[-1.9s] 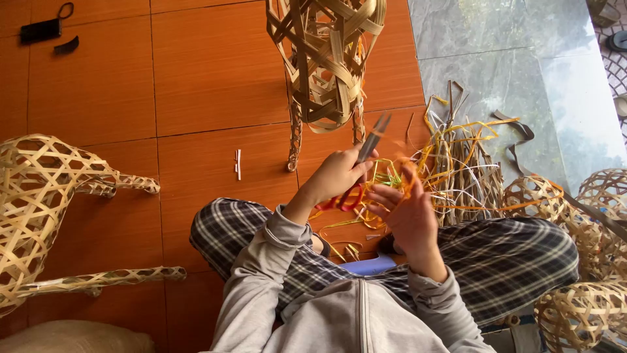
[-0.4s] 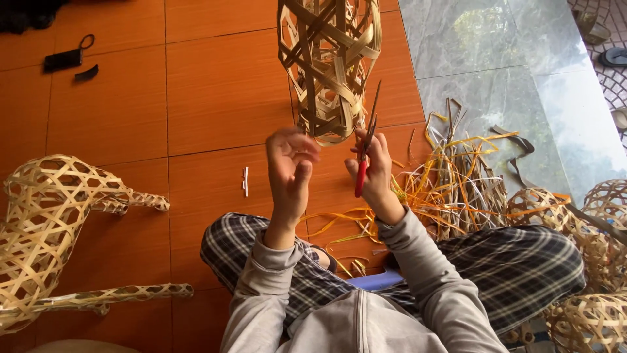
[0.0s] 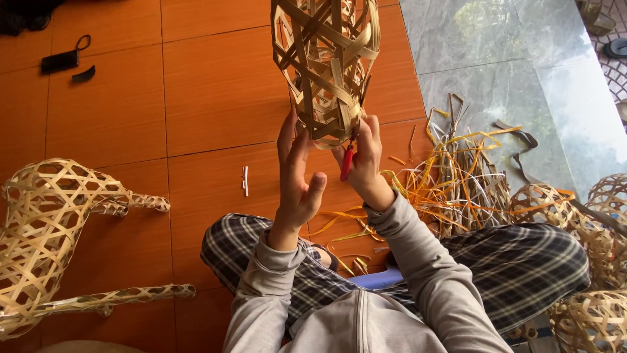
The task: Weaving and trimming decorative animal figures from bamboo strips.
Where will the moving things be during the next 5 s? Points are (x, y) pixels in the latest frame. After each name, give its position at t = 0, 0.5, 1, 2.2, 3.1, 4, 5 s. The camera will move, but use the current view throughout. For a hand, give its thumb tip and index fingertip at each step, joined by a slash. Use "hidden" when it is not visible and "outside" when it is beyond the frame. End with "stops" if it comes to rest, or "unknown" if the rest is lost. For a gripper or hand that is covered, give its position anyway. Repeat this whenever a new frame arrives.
red-handled scissors: (351, 149) (369, 145) (406, 170) (380, 102) (383, 186) (387, 201) (387, 201)
woven bamboo animal with long legs: (327, 64) (326, 72) (319, 80) (318, 69) (325, 67) (355, 80) (357, 86)
left hand: (320, 174)/(306, 122) (295, 175)/(272, 120) (277, 138)/(264, 81) (378, 74)/(345, 50) (272, 90)/(288, 75) (329, 124)/(306, 91) (319, 120)/(295, 96)
right hand: (330, 140)/(350, 115) (351, 153)/(361, 134) (392, 184)/(391, 169) (351, 107)/(368, 85) (369, 184)/(376, 185) (394, 13)/outside (346, 138)/(346, 125)

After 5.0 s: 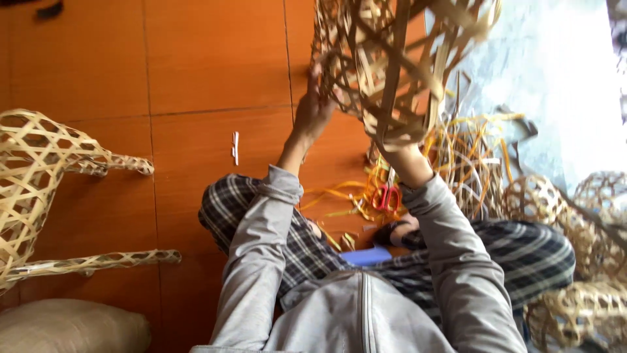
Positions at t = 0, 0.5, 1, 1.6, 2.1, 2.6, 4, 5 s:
woven bamboo animal with long legs: (387, 59) (386, 60) (406, 77) (409, 87) (405, 83) (373, 71) (184, 126) (63, 254)
left hand: (340, 91)/(316, 60) (341, 78)/(315, 42) (356, 75)/(330, 40) (357, 75)/(332, 39) (339, 112)/(322, 68) (319, 108)/(310, 90) (158, 107)/(178, 108) (46, 256)/(64, 235)
right hand: (367, 115)/(370, 100) (371, 119)/(376, 107) (305, 136)/(320, 113) (306, 132)/(309, 127) (375, 144)/(375, 138) (375, 123)/(380, 115) (360, 192)/(360, 189) (360, 193)/(363, 190)

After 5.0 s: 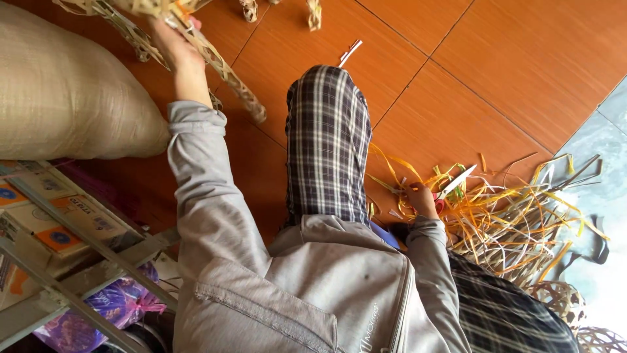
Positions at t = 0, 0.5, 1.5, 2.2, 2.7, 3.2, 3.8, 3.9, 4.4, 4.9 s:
woven bamboo animal with long legs: (167, 15) outside hidden hidden hidden outside stops
woven bamboo animal figure: hidden hidden outside outside outside outside (594, 48) (599, 35) (575, 92) (591, 98)
long grey strap: hidden hidden outside outside outside outside outside outside (548, 45) (586, 216)
left hand: (144, 6)/(169, 1) (132, 19)/(154, 12) (473, 40)/(476, 38) (479, 80)/(482, 78) (500, 77)/(505, 74) (476, 95)/(478, 93) (491, 141)/(489, 112) (483, 136)/(479, 98) (494, 144)/(504, 127) (476, 151)/(509, 123)
right hand: (405, 184)/(408, 184) (406, 189)/(407, 189) outside outside outside outside (580, 150)/(619, 146) (580, 148)/(609, 140) (489, 164)/(501, 164) (570, 173)/(573, 166)

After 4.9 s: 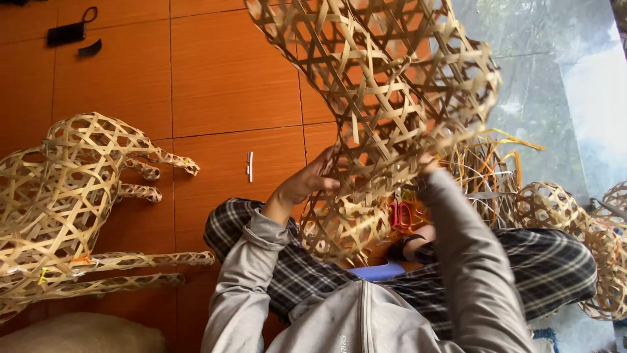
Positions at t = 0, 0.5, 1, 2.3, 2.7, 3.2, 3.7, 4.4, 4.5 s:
red-handled scissors: (402, 211) (402, 211) (396, 196) (406, 186) (417, 189) (417, 187) (413, 184) (407, 181) (416, 182)
woven bamboo animal figure: (362, 98) (332, 91) (329, 86) (346, 87) (353, 82) (359, 95) (358, 99) (353, 88) (355, 88)
woven bamboo animal figure: (456, 83) (394, 72) (385, 67) (412, 79) (419, 71) (425, 91) (429, 102) (423, 86) (422, 84)
long grey strap: (426, 167) (575, 156) (597, 167) stops
left hand: (335, 182)/(345, 142) (327, 176)/(318, 129) (323, 174)/(315, 132) (326, 182)/(323, 138) (326, 183)/(322, 136) (328, 187)/(330, 143) stops
right hand: (430, 120)/(428, 114) (499, 157)/(508, 156) (388, 211)/(399, 209) (395, 194)/(388, 186) (414, 192)/(393, 190) (414, 187)/(392, 187) (399, 185)/(394, 188) (392, 185)/(395, 182) (395, 185)/(397, 181)

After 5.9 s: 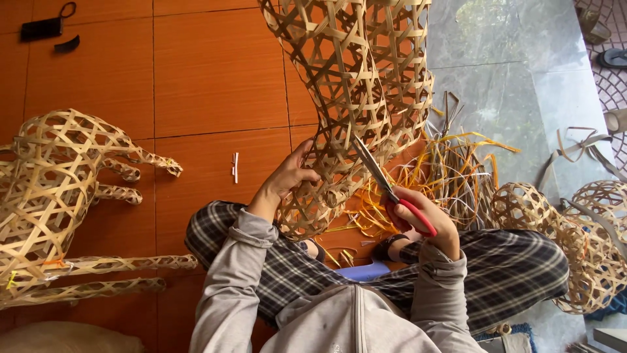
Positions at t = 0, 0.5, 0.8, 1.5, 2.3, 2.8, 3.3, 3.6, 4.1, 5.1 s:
red-handled scissors: (390, 191) (389, 187) (388, 187) (378, 181) (408, 169) (408, 152) (407, 155) (404, 153) (408, 153) (411, 136)
woven bamboo animal figure: (338, 88) (347, 89) (347, 86) (341, 104) (317, 118) (318, 118) (319, 115) (320, 114) (319, 113) (324, 116)
woven bamboo animal figure: (404, 83) (418, 87) (417, 85) (393, 97) (362, 110) (363, 108) (365, 108) (368, 107) (368, 106) (373, 110)
left hand: (316, 177)/(315, 137) (319, 180)/(324, 138) (319, 181)/(323, 139) (330, 177)/(327, 145) (329, 165)/(326, 154) (325, 181)/(324, 168) (320, 179)/(324, 166) (320, 179)/(323, 164) (321, 178)/(323, 164) (316, 170)/(325, 164)
right hand: (395, 209)/(385, 208) (397, 202)/(380, 200) (395, 200)/(379, 200) (372, 188)/(370, 189) (413, 162)/(397, 168) (395, 157)/(413, 163) (401, 159)/(410, 162) (402, 149)/(395, 160) (400, 160)/(415, 165) (411, 145)/(419, 147)

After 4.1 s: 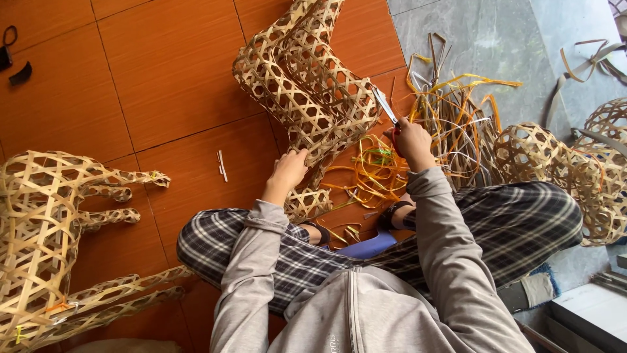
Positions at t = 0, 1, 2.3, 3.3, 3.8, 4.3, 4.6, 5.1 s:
red-handled scissors: (392, 118) (391, 99) (400, 142) (391, 151) (385, 158) stops
woven bamboo animal figure: (286, 103) (292, 105) (293, 112) (315, 88) (293, 73) (276, 74) (276, 80) (274, 82)
woven bamboo animal figure: (338, 78) (345, 82) (343, 87) (444, 35) (381, 119) stops
left hand: (306, 170)/(305, 155) (299, 163)/(307, 155) (283, 163)/(283, 161) (302, 165)/(301, 155) (302, 156)/(282, 135) (296, 159)/(266, 137) (299, 161)/(270, 140) (299, 161)/(271, 138)
right hand: (383, 130)/(400, 130) (391, 111)/(401, 110) (369, 155)/(378, 161) (398, 101)/(436, 82) (393, 118)/(388, 105) (312, 211)/(305, 165) stops

